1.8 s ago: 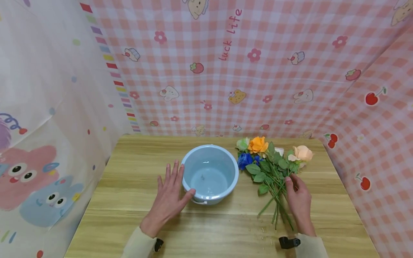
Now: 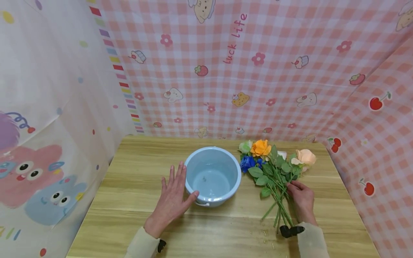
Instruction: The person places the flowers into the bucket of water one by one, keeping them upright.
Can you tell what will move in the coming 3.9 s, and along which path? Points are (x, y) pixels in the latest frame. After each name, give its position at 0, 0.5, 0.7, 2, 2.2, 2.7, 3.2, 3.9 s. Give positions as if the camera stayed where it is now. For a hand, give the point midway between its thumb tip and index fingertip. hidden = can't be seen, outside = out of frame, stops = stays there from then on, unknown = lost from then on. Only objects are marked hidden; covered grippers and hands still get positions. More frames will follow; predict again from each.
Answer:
peach rose with stem: (297, 170) (300, 167) (303, 165) (304, 148) (303, 144) (300, 137) (292, 130) (273, 126)
right hand: (284, 180) (288, 179) (289, 177) (289, 161) (288, 158) (283, 151) (276, 143) (258, 140)

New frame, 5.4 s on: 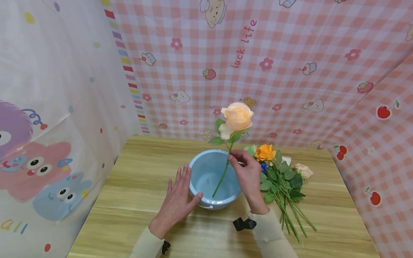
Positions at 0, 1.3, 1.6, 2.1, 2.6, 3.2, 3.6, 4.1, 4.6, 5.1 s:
peach rose with stem: (231, 145) (210, 149) (208, 149) (206, 151) (199, 153) stops
right hand: (227, 153) (211, 158) (209, 159) (208, 161) (208, 160) (221, 158) (236, 160) (252, 165) (266, 171) (275, 177)

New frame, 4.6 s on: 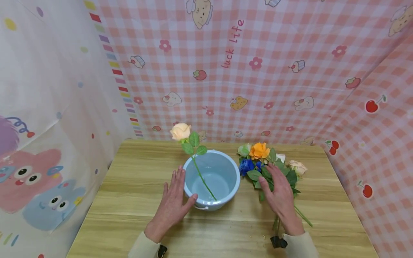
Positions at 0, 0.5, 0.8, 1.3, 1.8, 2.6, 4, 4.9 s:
large blue rose with stem: (260, 178) (260, 178) (260, 178) (260, 178) (260, 178) (261, 179) (262, 171) (262, 163)
right hand: (260, 170) (269, 175) (272, 177) (275, 183) (276, 188) (277, 190) (278, 185) (272, 179)

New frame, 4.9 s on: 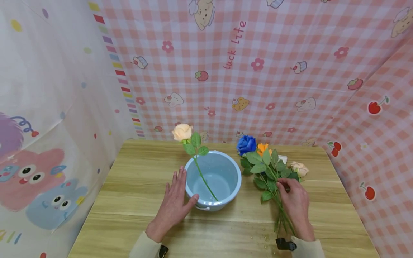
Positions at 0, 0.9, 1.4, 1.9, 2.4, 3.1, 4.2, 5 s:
large blue rose with stem: (263, 164) (258, 155) (254, 148) (248, 142) (243, 134) (230, 132) (211, 142) (204, 146)
right hand: (274, 180) (265, 173) (260, 168) (252, 162) (244, 156) (230, 151) (216, 161) (210, 163)

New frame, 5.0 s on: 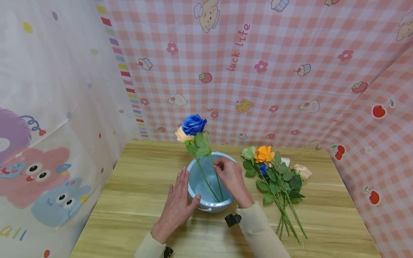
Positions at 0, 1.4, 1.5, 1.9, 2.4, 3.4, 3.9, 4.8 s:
large blue rose with stem: (206, 147) (198, 157) stops
right hand: (213, 164) (209, 171) (208, 170) (209, 162) (219, 160) (253, 170) (266, 174) (283, 179)

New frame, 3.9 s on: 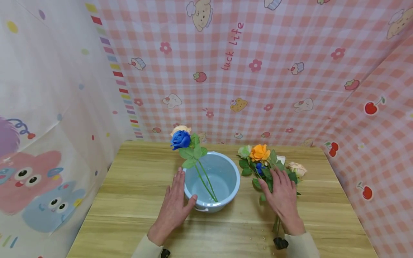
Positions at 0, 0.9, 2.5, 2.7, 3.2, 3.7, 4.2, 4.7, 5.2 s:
orange rose with stem: (270, 168) (270, 168) (270, 168) (270, 169) (270, 169) (271, 168) (273, 164) (276, 160) (279, 155)
right hand: (262, 173) (279, 178) (279, 188) (279, 188) (278, 188) (279, 189) (280, 187) (281, 184) (280, 179)

